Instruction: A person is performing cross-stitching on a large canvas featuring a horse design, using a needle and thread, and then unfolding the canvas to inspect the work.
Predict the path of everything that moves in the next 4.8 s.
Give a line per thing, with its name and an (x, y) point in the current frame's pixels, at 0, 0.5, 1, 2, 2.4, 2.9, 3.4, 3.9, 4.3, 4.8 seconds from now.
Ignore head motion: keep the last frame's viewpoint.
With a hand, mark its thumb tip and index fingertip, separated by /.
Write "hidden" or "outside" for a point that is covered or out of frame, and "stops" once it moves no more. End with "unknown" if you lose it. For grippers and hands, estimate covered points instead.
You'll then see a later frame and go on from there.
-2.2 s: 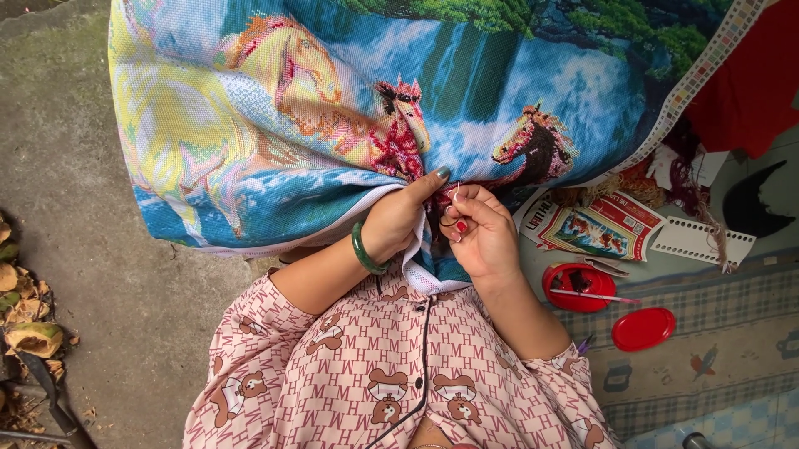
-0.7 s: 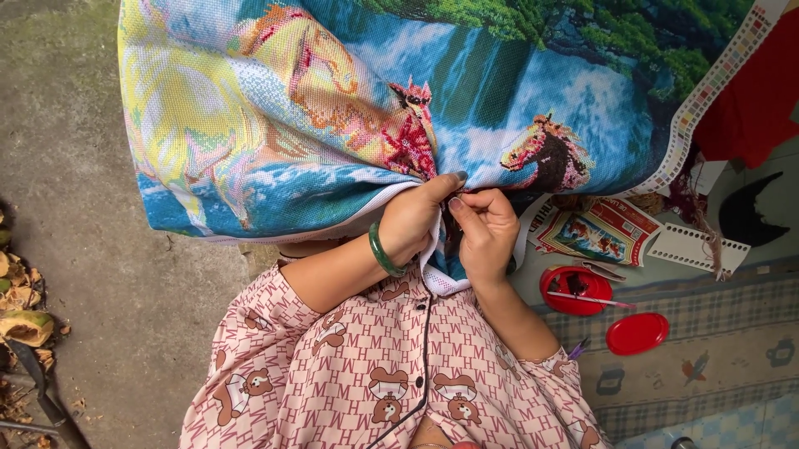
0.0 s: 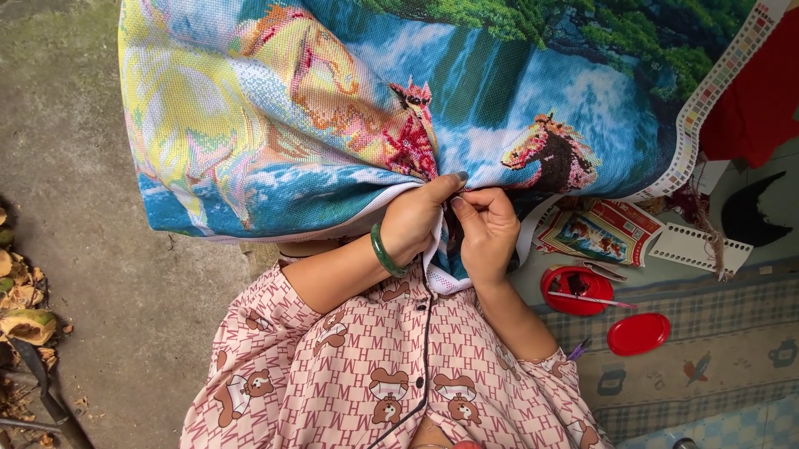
sewing needle with dark thread: (454, 195) (457, 192) (483, 179) (457, 221) (473, 207) (465, 194) stops
left hand: (464, 175)/(462, 182) (464, 175)/(465, 179) (459, 161)/(466, 173) (452, 185)/(455, 197) (458, 187)/(462, 182) stops
right hand: (455, 197)/(459, 199) (460, 191)/(478, 190) (481, 169)/(483, 170) (469, 217)/(465, 218) (481, 208)/(481, 202) (469, 201)/(472, 196) (466, 198)/(471, 193) stops

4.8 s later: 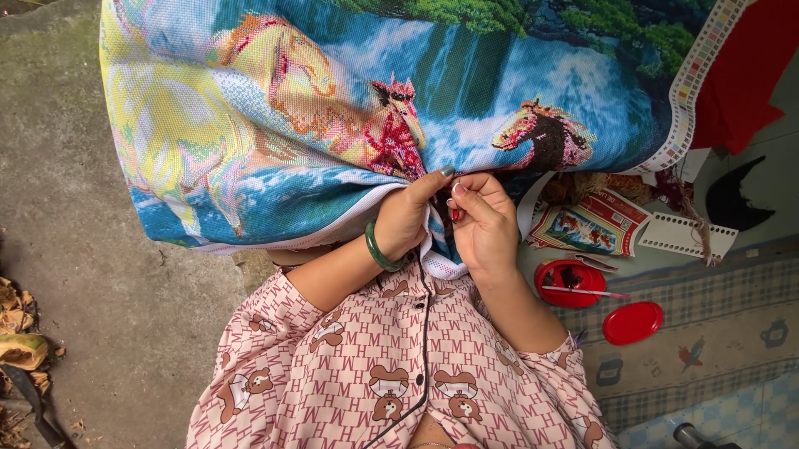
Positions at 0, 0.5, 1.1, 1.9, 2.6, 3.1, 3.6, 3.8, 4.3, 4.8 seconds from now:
right hand: (459, 186)/(463, 182) (458, 185)/(462, 182) (460, 188)/(463, 184) (461, 185)/(463, 183) (453, 183)/(458, 184) (451, 183)/(457, 184) (452, 183)/(458, 186) (453, 182)/(458, 185) (452, 183)/(457, 185) (459, 173)/(483, 172)

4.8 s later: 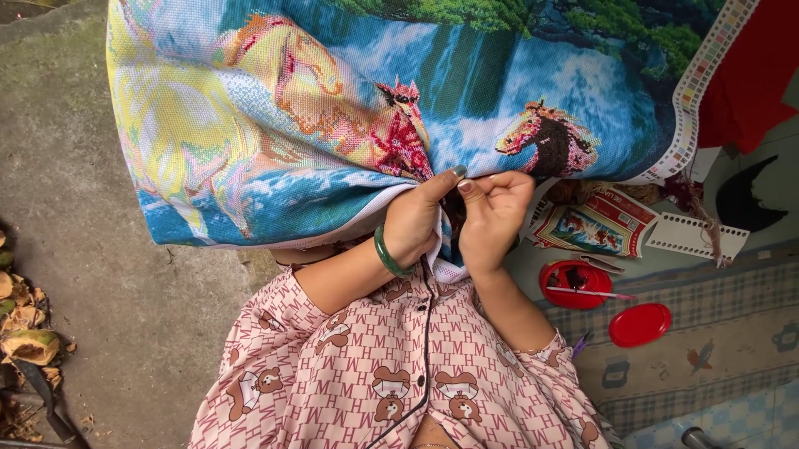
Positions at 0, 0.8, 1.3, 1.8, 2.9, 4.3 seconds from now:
sewing needle with dark thread: (463, 180) (615, 153) (548, 228) (479, 205) (463, 186) (464, 183)
right hand: (465, 176)/(488, 175) (637, 152)/(618, 150) (562, 221)/(544, 224) (490, 198)/(487, 198) (466, 188)/(468, 186) (458, 184)/(462, 186)

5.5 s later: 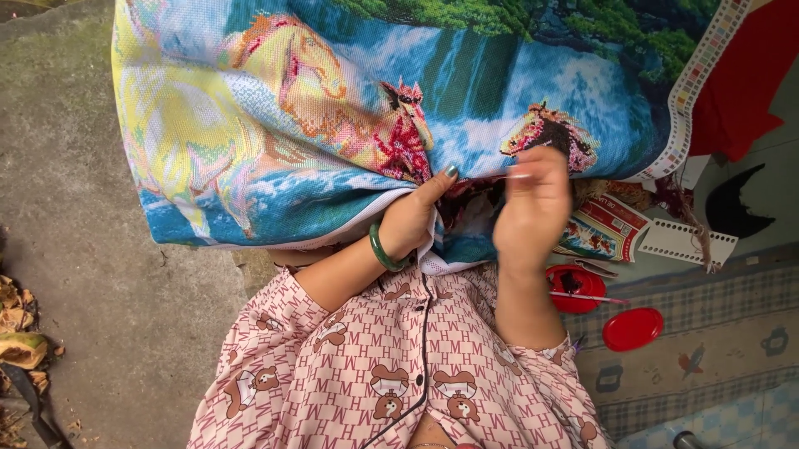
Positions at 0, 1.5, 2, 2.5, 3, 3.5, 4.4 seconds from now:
sewing needle with dark thread: (514, 176) (461, 188) (461, 184) (462, 186) (464, 174) (570, 244) (599, 172)
left hand: (459, 161)/(466, 169) (452, 163)/(459, 178) (462, 166)/(463, 179) (461, 173)/(462, 180) (462, 157)/(468, 164) (467, 159)/(459, 163) (459, 143)/(442, 153)
right hand: (521, 162)/(513, 171) (465, 191)/(467, 186) (463, 188)/(464, 188) (461, 184)/(461, 188) (464, 171)/(482, 153) (581, 236)/(569, 227) (599, 173)/(597, 166)

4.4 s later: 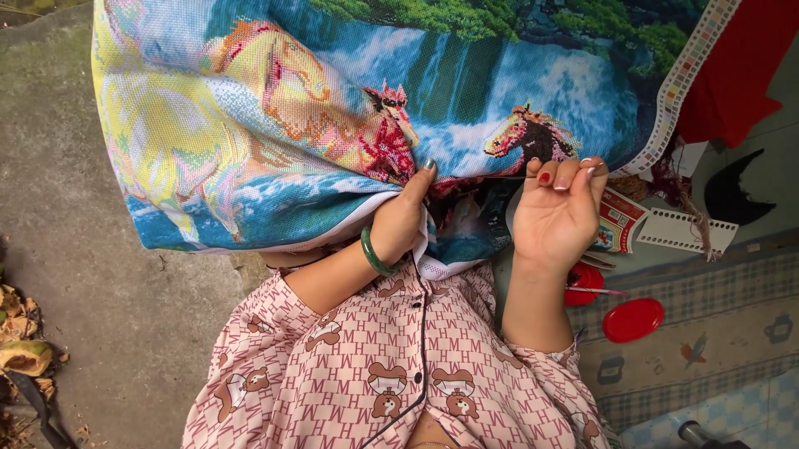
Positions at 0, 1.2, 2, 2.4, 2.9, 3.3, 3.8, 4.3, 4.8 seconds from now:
sewing needle with dark thread: (591, 168) (455, 187) stops
left hand: (447, 143)/(433, 153) (453, 165)/(456, 180) (457, 164)/(458, 179) (456, 169)/(455, 176) stops
right hand: (591, 170)/(589, 163) (457, 191)/(461, 186) (457, 189)/(460, 186) (451, 186)/(453, 186) stops

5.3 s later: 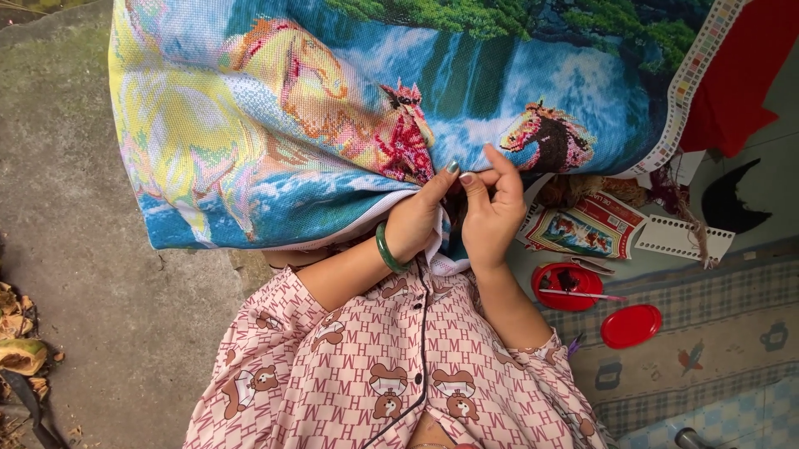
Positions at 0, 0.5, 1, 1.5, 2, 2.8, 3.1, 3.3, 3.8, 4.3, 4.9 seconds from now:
sewing needle with dark thread: (464, 175) (549, 158) (499, 179) (461, 189) (460, 189) (458, 189) (458, 188) (458, 188) (461, 186) (470, 178) (522, 150)
right hand: (467, 170)/(490, 151) (565, 152)/(548, 150) (510, 176)/(504, 171) (462, 195)/(466, 188) (461, 195)/(466, 188) (457, 191)/(458, 191) (456, 190)/(457, 190) (458, 190)/(460, 190) (461, 185)/(461, 188) (471, 169)/(476, 169) (534, 141)/(525, 140)

